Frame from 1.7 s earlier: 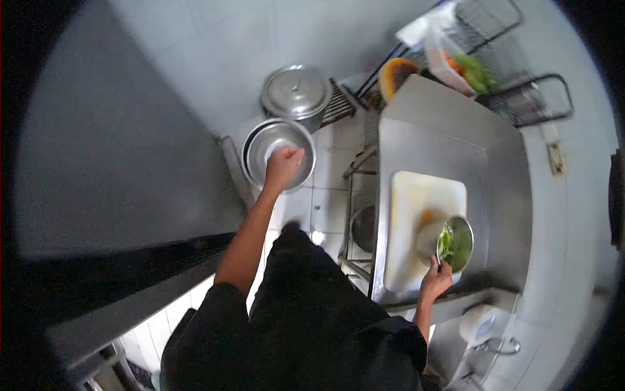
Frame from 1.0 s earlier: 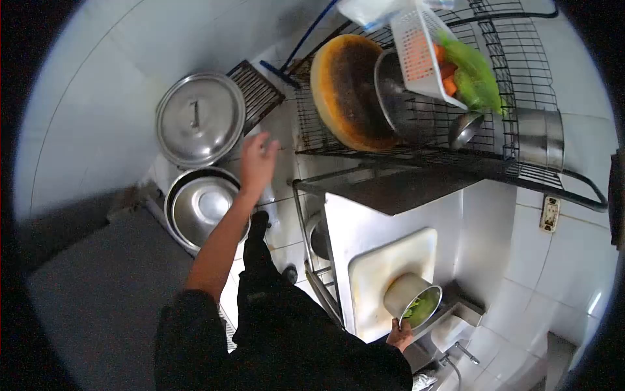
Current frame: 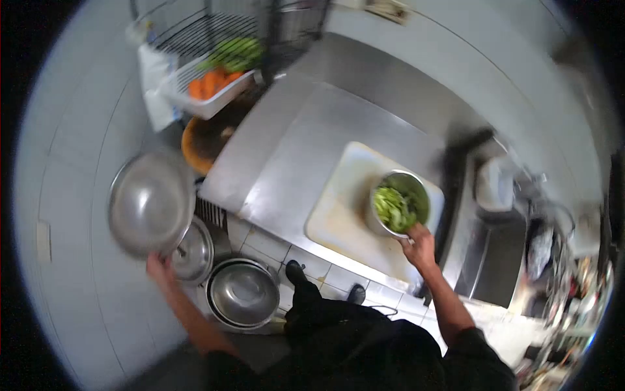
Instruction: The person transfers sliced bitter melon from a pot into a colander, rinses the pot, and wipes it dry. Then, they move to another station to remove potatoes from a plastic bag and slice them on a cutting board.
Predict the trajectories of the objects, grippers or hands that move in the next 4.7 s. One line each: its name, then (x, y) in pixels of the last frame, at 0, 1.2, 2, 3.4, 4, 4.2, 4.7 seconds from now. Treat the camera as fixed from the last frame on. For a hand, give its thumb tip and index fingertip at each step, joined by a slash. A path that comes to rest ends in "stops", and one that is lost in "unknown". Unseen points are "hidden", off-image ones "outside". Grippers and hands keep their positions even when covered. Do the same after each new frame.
small steel pot: (396, 204) (535, 253) (553, 274) (545, 307) stops
large steel colander: (151, 205) (530, 279) (523, 287) (530, 288) (524, 285) (530, 284) (531, 288)
sliced bitter melon: (394, 208) hidden (512, 288) (520, 286) (514, 295) (515, 288) (520, 281)
left hand: (158, 252)/(157, 248) (504, 278)/(502, 276) (498, 287)/(495, 278) (495, 308)/(496, 297) (496, 303)/(493, 289) (501, 304)/(500, 291) (504, 305)/(503, 292)
right hand: (398, 240)/(405, 236) (540, 276)/(535, 275) (560, 294)/(553, 291) (529, 302)/(534, 294) (522, 280)/(525, 269) (513, 293)/(523, 275) (509, 290)/(528, 262)

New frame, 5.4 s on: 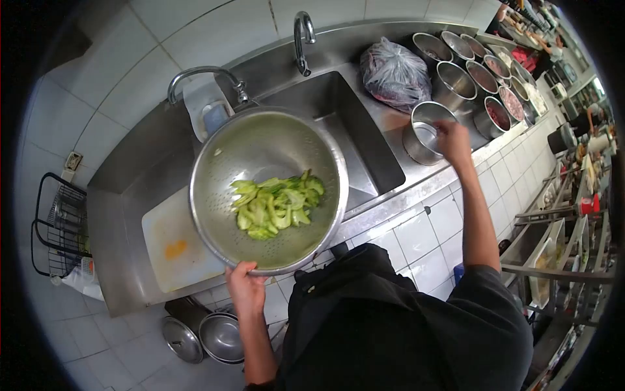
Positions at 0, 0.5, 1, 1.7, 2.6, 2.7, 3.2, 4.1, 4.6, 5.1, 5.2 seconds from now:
small steel pot: (430, 133) (439, 130) (431, 129) (437, 115) (521, 129) (529, 140) (502, 117) (315, 119) (330, 114) (333, 115) (327, 110)
large steel colander: (269, 191) (210, 224) (215, 216) (316, 160) (427, 135) (442, 132) (451, 120) stops
sliced bitter melon: (276, 204) (226, 233) (225, 226) (334, 148) (418, 143) (433, 142) (443, 130) stops
chrome gooseneck faucet: (303, 34) (303, 34) (303, 34) (303, 34) (303, 34) (303, 34) (303, 34) (326, 34) (323, 29) stops
left hand: (250, 264)/(239, 250) (224, 289)/(213, 282) (234, 268)/(220, 262) (302, 213)/(295, 205) (400, 162)/(397, 154) (421, 155)/(416, 149) (443, 119)/(427, 123) (307, 149)/(299, 150) (321, 137)/(315, 137) (317, 139)/(312, 137) (315, 137)/(310, 134)
right hand: (441, 130)/(437, 123) (459, 131)/(465, 127) (428, 102)/(426, 94) (370, 158)/(368, 158) (514, 148)/(518, 150) (523, 157)/(527, 159) (504, 155)/(507, 150) (329, 48)/(329, 49) (319, 106)/(319, 109) (303, 121)/(302, 123) (303, 123)/(302, 124)

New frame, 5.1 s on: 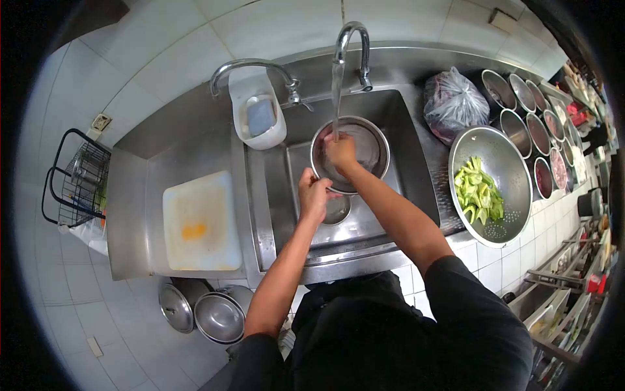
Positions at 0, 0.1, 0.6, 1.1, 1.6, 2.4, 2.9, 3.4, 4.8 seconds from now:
small steel pot: (350, 154) (343, 148) (355, 155) (369, 162) (360, 162) (366, 164) (368, 170) (385, 162) (357, 156)
large steel colander: (490, 186) (490, 186) (490, 186) (490, 186) (490, 186) (541, 176) (537, 124) stops
sliced bitter melon: (478, 191) (478, 191) (478, 191) (478, 191) (478, 191) (527, 189) (528, 135) (532, 138) (532, 138)
left hand: (326, 179)/(321, 176) (324, 177)/(319, 173) (327, 178)/(325, 170) (335, 153)/(335, 148) (331, 156)/(330, 154) (328, 156)/(331, 152) (330, 168)/(323, 169) (346, 158)/(342, 158) (331, 131)/(332, 127)
right hand: (320, 149)/(318, 150) (319, 151)/(317, 152) (324, 155)/(320, 156) (341, 175)/(335, 174) (483, 221)/(455, 224) (528, 219)/(525, 210) (534, 145)/(528, 140) (348, 135)/(341, 137) (350, 185)/(353, 179)

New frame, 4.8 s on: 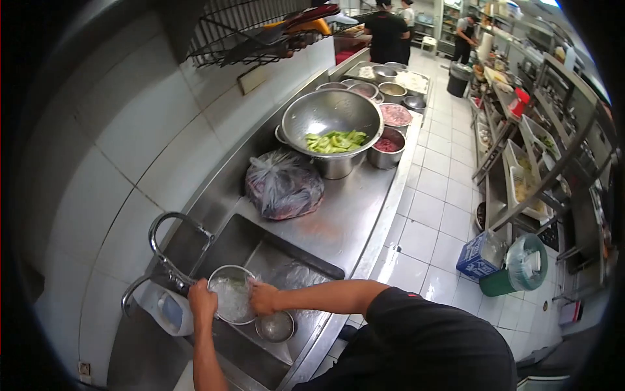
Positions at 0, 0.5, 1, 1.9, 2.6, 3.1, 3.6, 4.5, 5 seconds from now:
small steel pot: (233, 294) (240, 301) (237, 298) (238, 298) (236, 297) (241, 296) (242, 298) (258, 318) (243, 300)
left hand: (208, 292)/(207, 289) (214, 300)/(213, 296) (213, 299)/(211, 294) (212, 300)/(212, 295) (212, 302)/(210, 294) (216, 304)/(214, 298) (218, 306)/(215, 302) (223, 318)/(227, 318) (224, 312)/(227, 311)
right hand: (256, 310)/(256, 303) (255, 316)/(255, 311) (257, 311)/(255, 304) (256, 313)/(255, 308) (254, 321)/(254, 316) (251, 320)/(254, 316) (260, 314)/(259, 307) (243, 318)/(243, 313) (214, 301)/(216, 300)

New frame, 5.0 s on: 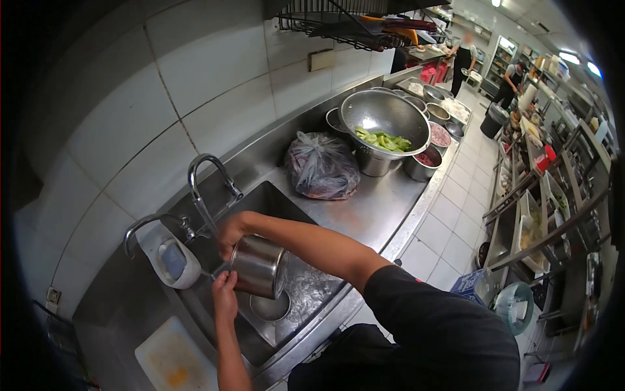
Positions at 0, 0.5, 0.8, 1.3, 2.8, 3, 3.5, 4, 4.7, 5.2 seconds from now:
small steel pot: (257, 266) (244, 258) (256, 262) (247, 326) (390, 313) (460, 301) (510, 307) (511, 286) (514, 184) (516, 150)
left hand: (234, 273)/(238, 273) (240, 245)/(230, 234) (241, 260)/(244, 263) (227, 353)/(231, 342) (332, 357)/(333, 362) (363, 331)/(360, 335) (386, 314)/(381, 315) (430, 222)/(423, 222) (505, 181)/(504, 180) (508, 148)/(507, 146)
right hand: (225, 260)/(226, 259) (219, 249)/(221, 243) (229, 216)/(224, 209) (233, 199)/(238, 193) (419, 297)/(412, 300) (481, 293)/(473, 297) (518, 300)/(515, 305) (516, 284)/(515, 287) (516, 187)/(515, 185) (513, 154)/(514, 153)

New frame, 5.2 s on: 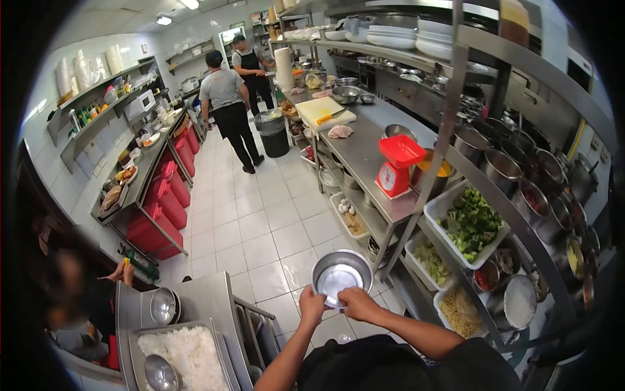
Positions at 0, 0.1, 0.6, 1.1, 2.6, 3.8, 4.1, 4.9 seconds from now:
small steel pot: (342, 278) (344, 257) (304, 195) (260, 165) (284, 93) (278, 102) (275, 106) (264, 96)
gray cloth towel: (355, 26) (355, 26) (355, 26) (355, 26) (312, 18) (287, 115) (285, 124) (291, 107)
left hand: (325, 295)/(319, 295) (327, 275)/(321, 275) (293, 212)/(289, 210) (255, 180)/(251, 180) (275, 99)/(274, 98) (271, 101)/(276, 97) (271, 103)/(272, 102) (268, 94)/(269, 92)
right hand: (345, 309)/(345, 305) (343, 289)/(345, 287) (311, 220)/(311, 215) (276, 174)/(274, 174) (309, 12)/(318, 7) (277, 105)/(286, 108) (278, 111)/(279, 114) (282, 104)/(288, 99)

